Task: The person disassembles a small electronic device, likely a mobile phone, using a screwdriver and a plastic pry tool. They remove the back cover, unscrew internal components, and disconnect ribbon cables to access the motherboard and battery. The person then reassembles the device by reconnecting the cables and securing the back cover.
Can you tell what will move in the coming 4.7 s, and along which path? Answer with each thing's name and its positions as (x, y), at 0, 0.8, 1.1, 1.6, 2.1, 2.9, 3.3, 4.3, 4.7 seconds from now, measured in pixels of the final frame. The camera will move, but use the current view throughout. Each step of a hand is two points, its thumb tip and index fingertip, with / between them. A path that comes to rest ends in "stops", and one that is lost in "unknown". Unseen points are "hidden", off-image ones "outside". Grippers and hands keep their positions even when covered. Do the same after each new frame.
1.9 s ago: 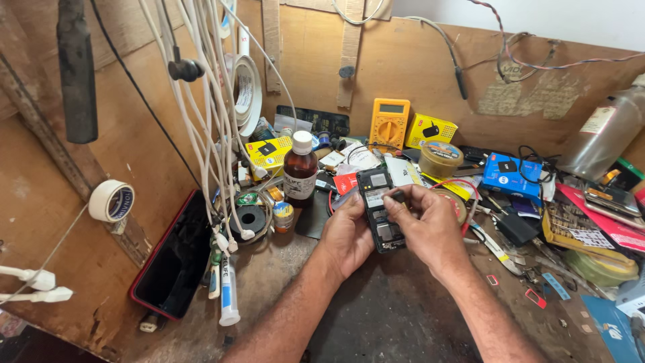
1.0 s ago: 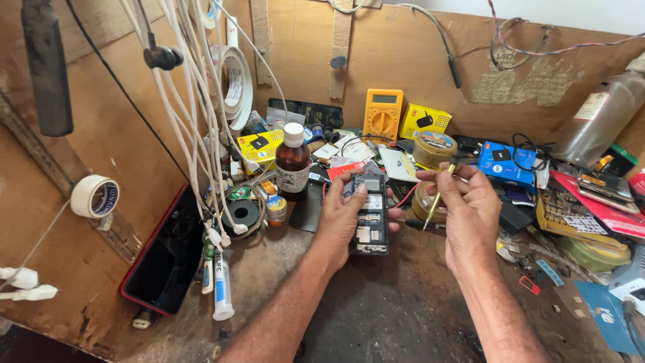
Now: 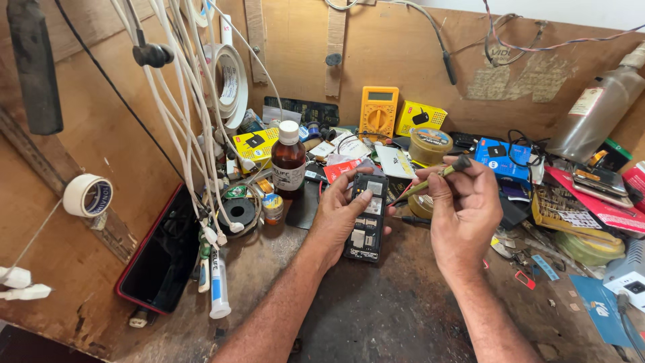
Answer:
left hand: (370, 192)/(373, 169) (377, 199)/(382, 179) (377, 200)/(382, 180) (377, 200)/(383, 183) (377, 202)/(384, 188) stops
right hand: (434, 174)/(448, 163) (433, 170)/(460, 147) (425, 170)/(451, 146) (421, 172)/(438, 143) (428, 173)/(452, 142) (419, 175)/(440, 147) (417, 174)/(441, 141) (438, 175)/(467, 141) (427, 175)/(459, 145)

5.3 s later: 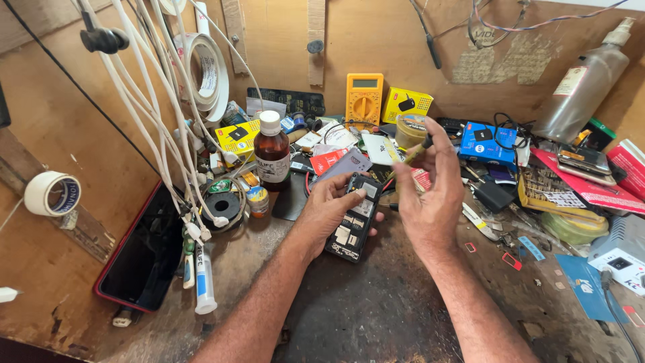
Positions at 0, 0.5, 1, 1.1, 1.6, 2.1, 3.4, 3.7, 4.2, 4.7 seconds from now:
yellow-green screwdriver with black cap: (409, 158) (408, 161) (421, 162) (410, 159) (392, 158) (383, 159) (377, 160) (384, 157) (383, 160) (392, 154)
right hand: (398, 163)/(429, 123) (397, 160)/(424, 124) (424, 159)/(453, 124) (413, 157)/(440, 126) (393, 155)/(417, 126) (376, 162)/(401, 132) (373, 156)/(392, 126) (387, 153)/(403, 121) (381, 152)/(402, 122) (390, 149)/(417, 111)

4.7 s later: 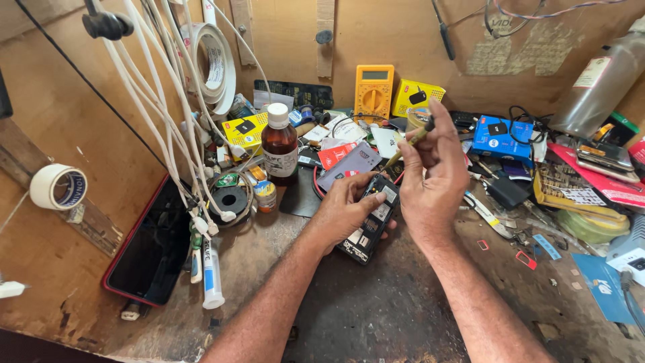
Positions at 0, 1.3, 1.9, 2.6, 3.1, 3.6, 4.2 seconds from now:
black keypad mobile phone: (370, 219) (390, 198) (376, 193) (378, 198) (377, 197) (381, 200) (383, 199)
yellow-green screwdriver with black cap: (406, 147) (437, 165) (434, 162) (431, 165) (427, 166) (421, 164) (426, 170)
left hand: (385, 194)/(390, 181) (378, 202)/(388, 197) (375, 198)/(380, 182) (378, 206)/(379, 183) (377, 207)/(379, 184) (377, 205)/(381, 195) (371, 206)/(382, 195)
right hand: (404, 142)/(433, 102) (439, 154)/(469, 125) (434, 153)/(462, 137) (431, 153)/(460, 140) (425, 156)/(453, 142) (418, 153)/(435, 133) (420, 159)/(440, 135)

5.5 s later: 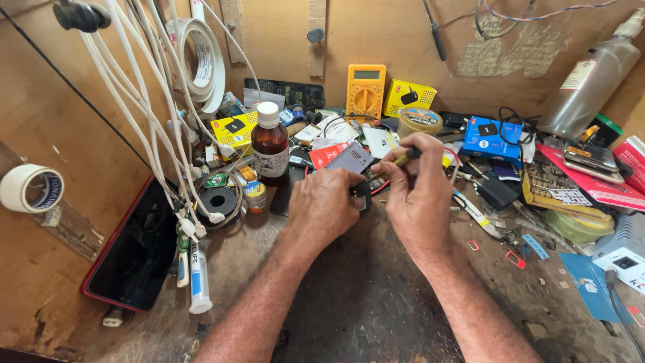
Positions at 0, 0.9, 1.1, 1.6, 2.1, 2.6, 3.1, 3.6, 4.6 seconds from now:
black keypad mobile phone: (359, 197) (371, 200) (372, 198) (357, 184) (347, 207) (344, 205) (342, 202) (343, 200) (340, 176)
yellow-green screwdriver with black cap: (391, 164) (408, 153) (405, 163) (418, 165) (421, 160) (406, 181) (406, 182) (409, 181) (479, 165)
left hand: (356, 202)/(362, 180) (353, 206)/(371, 190) (354, 202)/(375, 184) (353, 190)/(359, 170) (359, 180)/(347, 166) (353, 178)/(346, 166) (352, 176)/(348, 167) (348, 171)/(347, 164) (323, 156)/(344, 147)
right hand: (387, 161)/(403, 143) (401, 149)/(413, 121) (399, 157)/(409, 133) (413, 159)/(431, 133) (411, 166)/(425, 146) (393, 201)/(408, 172) (394, 191)/(410, 175) (386, 181)/(410, 173) (477, 172)/(482, 167)

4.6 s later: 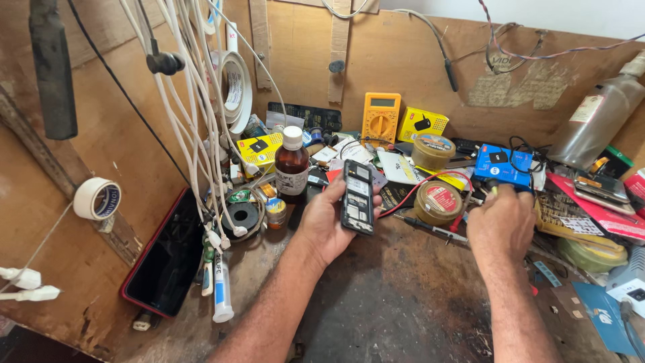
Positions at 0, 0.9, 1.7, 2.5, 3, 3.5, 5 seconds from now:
black keypad mobile phone: (358, 198) (374, 207) (377, 208) (377, 207) (376, 195) (363, 192) (367, 199)
yellow-green screwdriver with black cap: (493, 193) (482, 233) stops
left hand: (343, 178)/(362, 171) (377, 200)/(357, 169) (380, 198)/(360, 169) (376, 190)/(359, 169) (377, 177)/(344, 166) (357, 177)/(355, 163) (368, 184)/(348, 165)
right hand: (490, 200)/(495, 195) (397, 242)/(389, 219) (394, 238)/(389, 217) (385, 201)/(387, 199) (388, 204)/(390, 190) (391, 202)/(386, 206) (387, 229)/(381, 211)

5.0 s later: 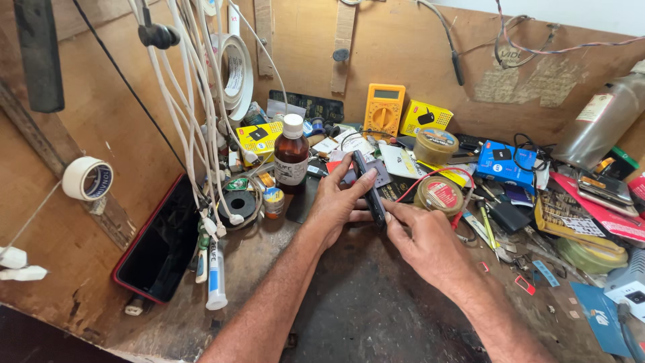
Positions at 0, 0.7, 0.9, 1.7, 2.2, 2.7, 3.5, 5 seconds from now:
black keypad mobile phone: (369, 190) (370, 190) (370, 191) (371, 191) (371, 192) (372, 193) (370, 164) (369, 171)
left hand: (371, 174)/(351, 154) (367, 172)/(354, 153) (367, 171)/(353, 153) (376, 200)/(355, 154) (378, 199)/(365, 155) (379, 201)/(365, 155) (364, 156)/(363, 139) (378, 182)/(346, 142)
right hand: (388, 220)/(383, 202) (384, 199)/(387, 198) (383, 195)/(387, 196) (373, 171)/(371, 162) (369, 163)/(363, 151) (365, 155)/(364, 151) (418, 175)/(417, 166) (389, 200)/(390, 181)

